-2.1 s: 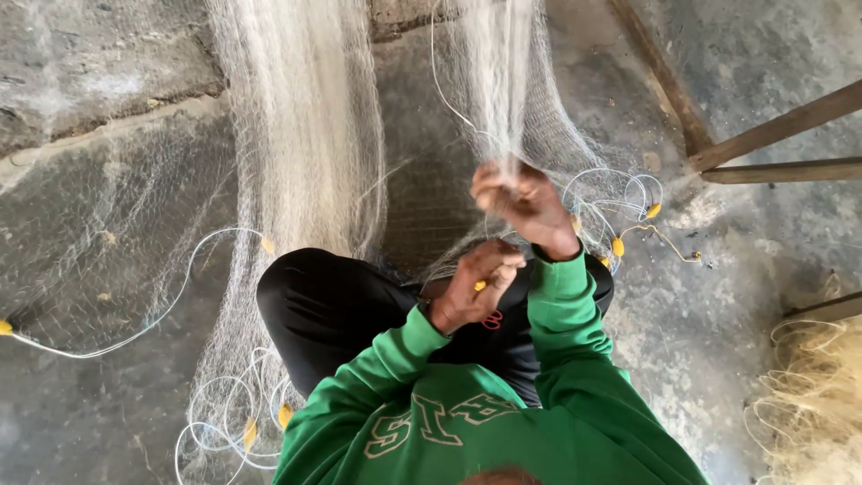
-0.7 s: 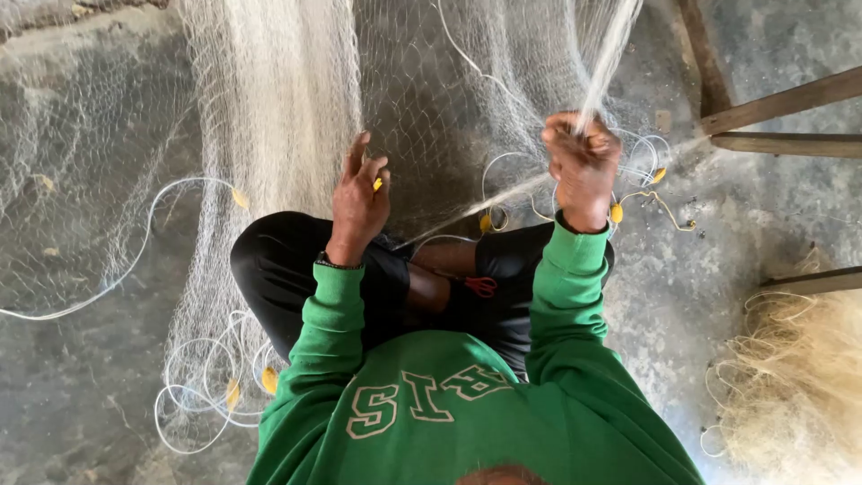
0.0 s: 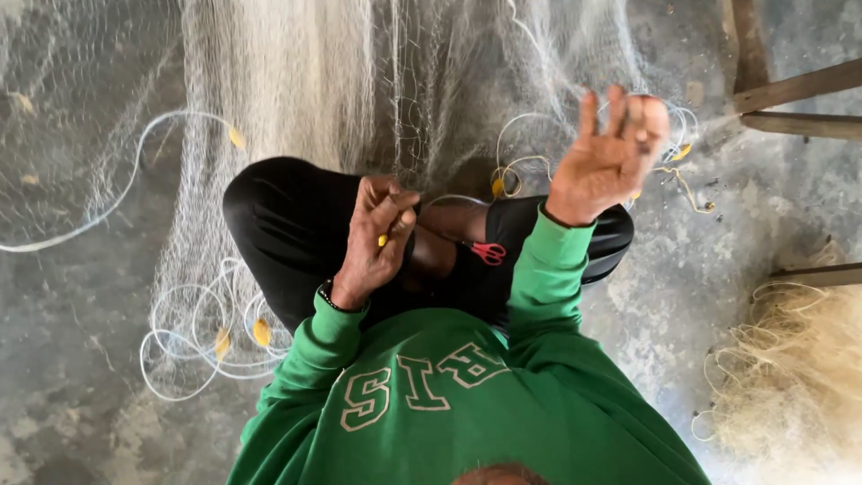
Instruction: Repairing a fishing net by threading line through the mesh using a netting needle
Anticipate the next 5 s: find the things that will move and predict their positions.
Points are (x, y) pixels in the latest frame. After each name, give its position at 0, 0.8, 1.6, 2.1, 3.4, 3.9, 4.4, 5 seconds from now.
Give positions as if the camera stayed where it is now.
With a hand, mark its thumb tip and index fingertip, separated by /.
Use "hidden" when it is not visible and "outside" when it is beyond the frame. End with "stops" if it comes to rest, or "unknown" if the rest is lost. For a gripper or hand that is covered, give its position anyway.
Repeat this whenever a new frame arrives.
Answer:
white fishing net: (424, 88) (479, 133) (436, 171) (451, 166) (433, 160) (432, 161) (432, 165) (420, 171)
yellow netting needle: (382, 241) (384, 263) (326, 245) (376, 257) (378, 251) (372, 259) (383, 260) (390, 262)
red-handled scissors: (483, 251) (483, 251) (483, 251) (483, 251) (483, 251) (483, 251) (483, 251) (460, 264)
left hand: (411, 215)/(418, 196) (391, 235)/(408, 231) (364, 225)/(368, 221) (380, 237)/(393, 235) (384, 238)/(394, 227) (422, 251)/(408, 244) (426, 249)/(415, 232) (431, 252)/(418, 235)
right hand: (640, 134)/(654, 104) (508, 192)/(500, 195) (513, 236)/(509, 238) (525, 224)/(518, 224) (493, 229)/(486, 218) (493, 233)/(487, 222) (502, 231)/(497, 217) (460, 278)/(470, 270)

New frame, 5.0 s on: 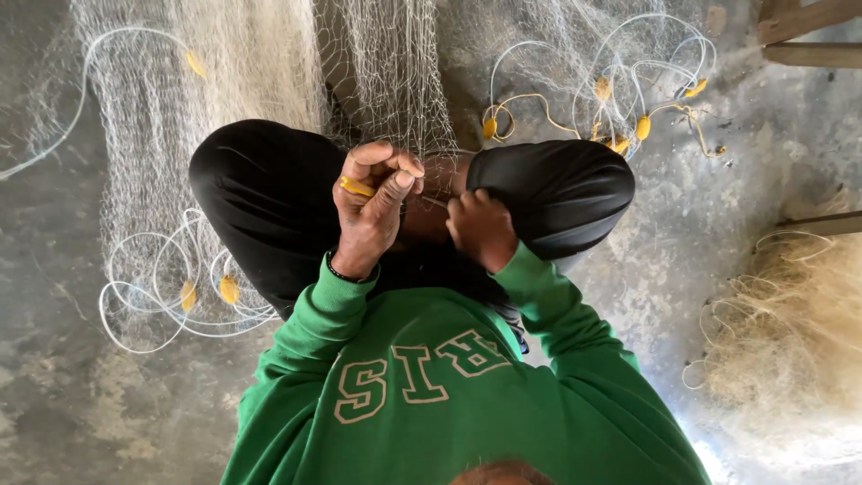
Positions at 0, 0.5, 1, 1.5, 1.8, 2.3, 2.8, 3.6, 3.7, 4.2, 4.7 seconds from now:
white fishing net: (391, 74) (393, 72) (399, 82) (399, 86) (401, 87) (401, 88) (399, 87) (404, 82) (404, 82) (406, 84) (395, 88)
red-handled scissors: (447, 206) (443, 224) (466, 204) (452, 193) (449, 194) (443, 193) (452, 192) (490, 190) (491, 190) (486, 192) (494, 198)
left hand: (406, 177)/(390, 155) (405, 172)/(392, 153) (412, 182)/(403, 159) (418, 185)/(409, 159) (419, 189)/(410, 163) (421, 188)/(411, 163) (419, 186)/(409, 163) (402, 179)/(388, 164) (409, 187)/(390, 165) (429, 194)/(403, 170) (419, 189)/(400, 176)
right hand: (447, 222)/(458, 214) (451, 226)/(454, 221) (466, 212)/(459, 194) (457, 191)/(451, 186) (455, 192)/(451, 191) (449, 191)/(442, 191) (457, 190)/(447, 190) (503, 170)/(501, 173) (499, 171)/(495, 175) (495, 173)/(490, 178) (494, 195)/(490, 191)

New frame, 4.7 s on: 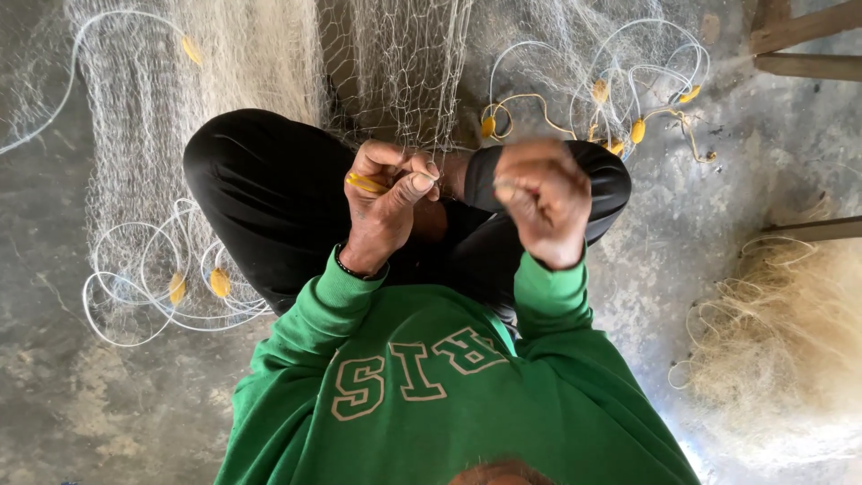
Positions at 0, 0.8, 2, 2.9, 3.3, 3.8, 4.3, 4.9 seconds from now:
white fishing net: (407, 74) (410, 77) (410, 79) (385, 65) (368, 55) (377, 70) (373, 50) (399, 54)
yellow netting needle: (369, 185) (374, 200) (375, 203) (329, 174) (313, 169) (321, 162) (353, 177) (371, 192)
red-handled scissors: (504, 189) (461, 215) (451, 199) (482, 207) (432, 199) (444, 207) (457, 217) (457, 217)
left hand: (427, 178)/(407, 164) (431, 197)/(412, 178) (434, 198)/(411, 184) (373, 153)/(359, 152) (330, 137)/(319, 135) (333, 129)/(325, 126) (360, 142)/(359, 134) (389, 171)/(408, 154)
right hand: (505, 185)/(500, 182) (444, 203)/(453, 204) (453, 199)/(457, 201) (482, 196)/(471, 200) (437, 201)/(440, 197) (440, 186)/(439, 204) (436, 205)/(428, 207) (406, 194)/(414, 202)

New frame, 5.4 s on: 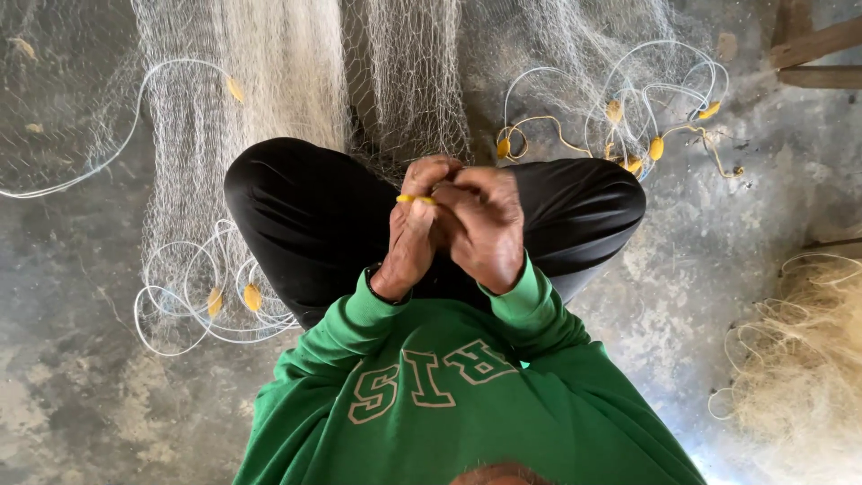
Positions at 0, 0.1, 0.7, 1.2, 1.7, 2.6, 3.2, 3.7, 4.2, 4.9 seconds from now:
white fishing net: (415, 81) (415, 80) (409, 87) (424, 90) (408, 107) (419, 109) (407, 115) (398, 119) (396, 124) (393, 128)
yellow netting needle: (418, 199) (454, 194) (556, 173) (518, 136) (503, 178) (550, 189) (539, 185) (541, 188) (483, 183) (433, 199)
left hand: (415, 207)/(447, 170) (400, 204)/(443, 166) (409, 184)/(406, 171) (441, 194)/(436, 180) (359, 191)/(354, 186) (396, 195)/(384, 189) (409, 208)/(387, 188) (408, 205)/(380, 190) (403, 219)/(375, 199) (392, 224)/(386, 214)
right hand: (432, 200)/(433, 195) (459, 197)/(460, 192) (606, 186)/(554, 157) (517, 145)/(486, 150) (496, 181)/(494, 196) (530, 191)/(527, 203) (517, 188)/(517, 200) (551, 172)/(519, 177) (509, 169)/(466, 193) (441, 204)/(413, 166)

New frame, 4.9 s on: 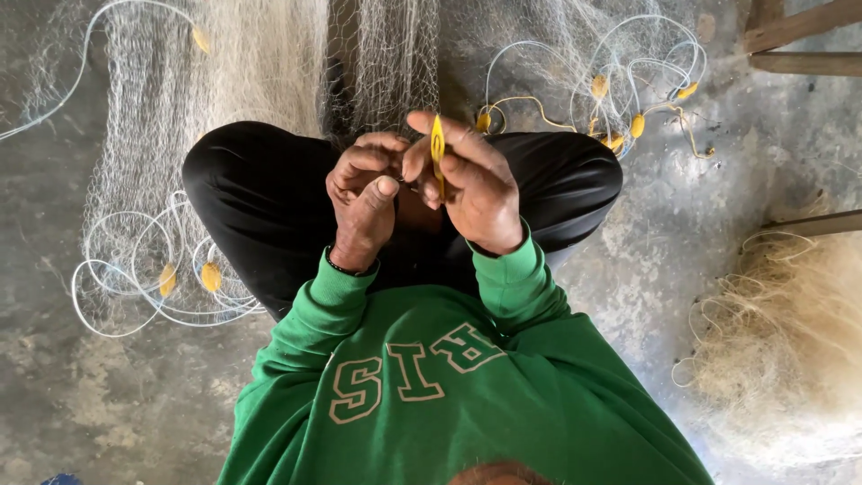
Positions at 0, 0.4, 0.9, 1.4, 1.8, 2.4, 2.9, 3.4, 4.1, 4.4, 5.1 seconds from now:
yellow netting needle: (438, 155) (408, 168) (419, 163) (446, 159) (496, 162) (453, 184) (469, 194) (437, 186) (436, 178) (436, 177) (500, 177)
left hand: (393, 181)/(385, 172) (409, 181)/(412, 164) (392, 173)/(397, 174) (374, 173)/(380, 176) (377, 177)/(380, 186) (409, 180)/(382, 153) (402, 174)/(378, 148) (409, 180)/(384, 151) (412, 174)/(385, 149) (412, 168)/(383, 149) (405, 166)/(372, 156)
right hand: (447, 159)/(416, 118) (416, 188)/(393, 148) (424, 183)/(402, 131) (431, 176)/(425, 140) (466, 163)/(465, 171) (425, 178)/(427, 180) (434, 184)/(434, 189) (419, 178)/(416, 179) (421, 167)/(416, 172) (420, 167)/(415, 171) (497, 186)/(473, 175)

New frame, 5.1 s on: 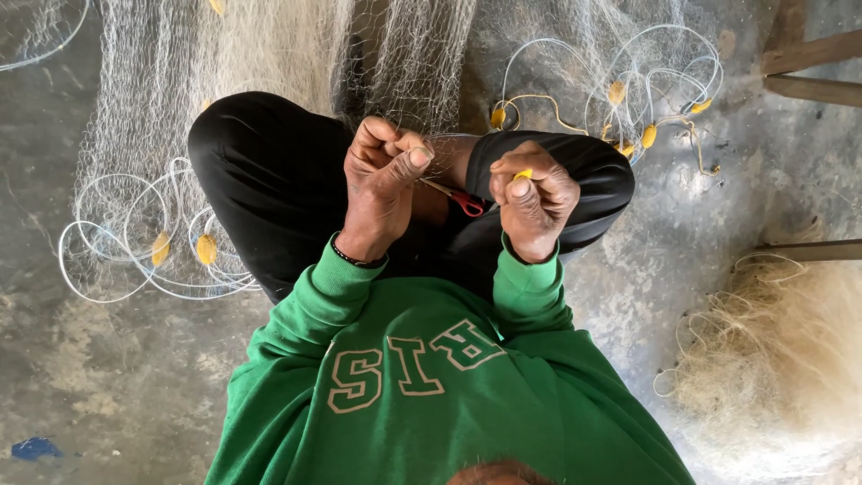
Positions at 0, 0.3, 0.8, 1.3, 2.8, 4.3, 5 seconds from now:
white fishing net: (418, 65) (417, 65) (417, 67) (416, 66) (428, 65) (434, 66) (437, 65)
yellow netting needle: (524, 175) (533, 175) (550, 177) (559, 175) (425, 174) (446, 249) (433, 224)
left hand: (426, 155)/(392, 141) (425, 156)/(390, 143) (424, 155)/(391, 142) (422, 152)/(389, 142) (431, 176)/(393, 175) (422, 163)/(390, 155) (419, 165)/(379, 164)
right hand: (521, 184)/(495, 170) (531, 185)/(507, 171) (548, 186)/(523, 170) (554, 182)/(530, 169) (428, 177)/(430, 162) (438, 272)/(426, 270) (437, 222)/(422, 215)

